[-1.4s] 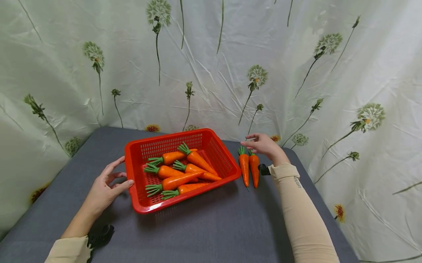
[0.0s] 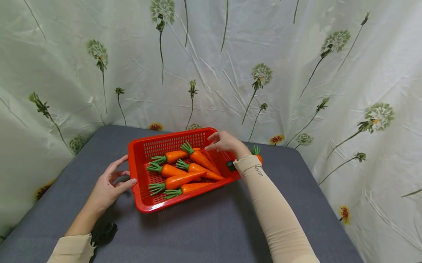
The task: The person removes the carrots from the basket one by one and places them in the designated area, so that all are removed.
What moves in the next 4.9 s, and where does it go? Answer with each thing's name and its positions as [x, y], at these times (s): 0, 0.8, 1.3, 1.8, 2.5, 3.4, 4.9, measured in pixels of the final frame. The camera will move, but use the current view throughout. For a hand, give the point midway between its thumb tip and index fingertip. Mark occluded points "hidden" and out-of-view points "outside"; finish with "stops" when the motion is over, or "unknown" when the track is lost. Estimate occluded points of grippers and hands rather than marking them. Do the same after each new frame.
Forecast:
orange toy carrot with green top: [202, 160] [202, 160] [202, 160] [201, 160] [202, 158] [207, 151] [240, 144]
right hand: [205, 145] [197, 152] [196, 155] [195, 159] [196, 156] [200, 149] [234, 138]

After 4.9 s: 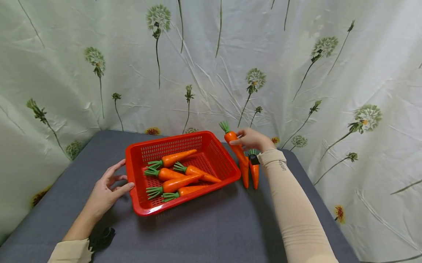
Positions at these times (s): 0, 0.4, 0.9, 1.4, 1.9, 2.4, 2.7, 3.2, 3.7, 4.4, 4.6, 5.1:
orange toy carrot with green top: [235, 146] [247, 150] [257, 156] [262, 160] [265, 165] [267, 169] [267, 171] [266, 172] stops
right hand: [230, 141] [242, 145] [252, 151] [257, 155] [262, 159] [265, 163] [263, 166] [261, 169] [261, 170] [261, 170] [261, 170] [265, 170]

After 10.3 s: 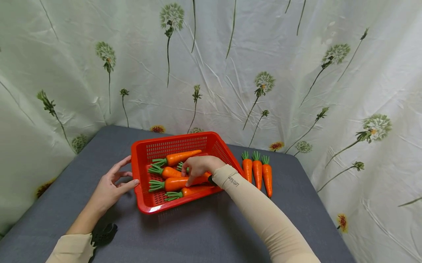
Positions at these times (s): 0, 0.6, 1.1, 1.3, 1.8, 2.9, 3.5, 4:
orange toy carrot with green top: [181, 183] [181, 182] [182, 177] [183, 172] [191, 157] [218, 142] [232, 141] [243, 143]
right hand: [182, 183] [181, 182] [183, 177] [184, 172] [193, 160] [219, 146] [234, 143] [245, 145]

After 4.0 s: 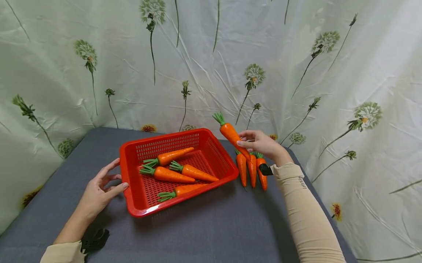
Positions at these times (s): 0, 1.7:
orange toy carrot with green top: [234, 139] [261, 147]
right hand: [236, 140] [263, 149]

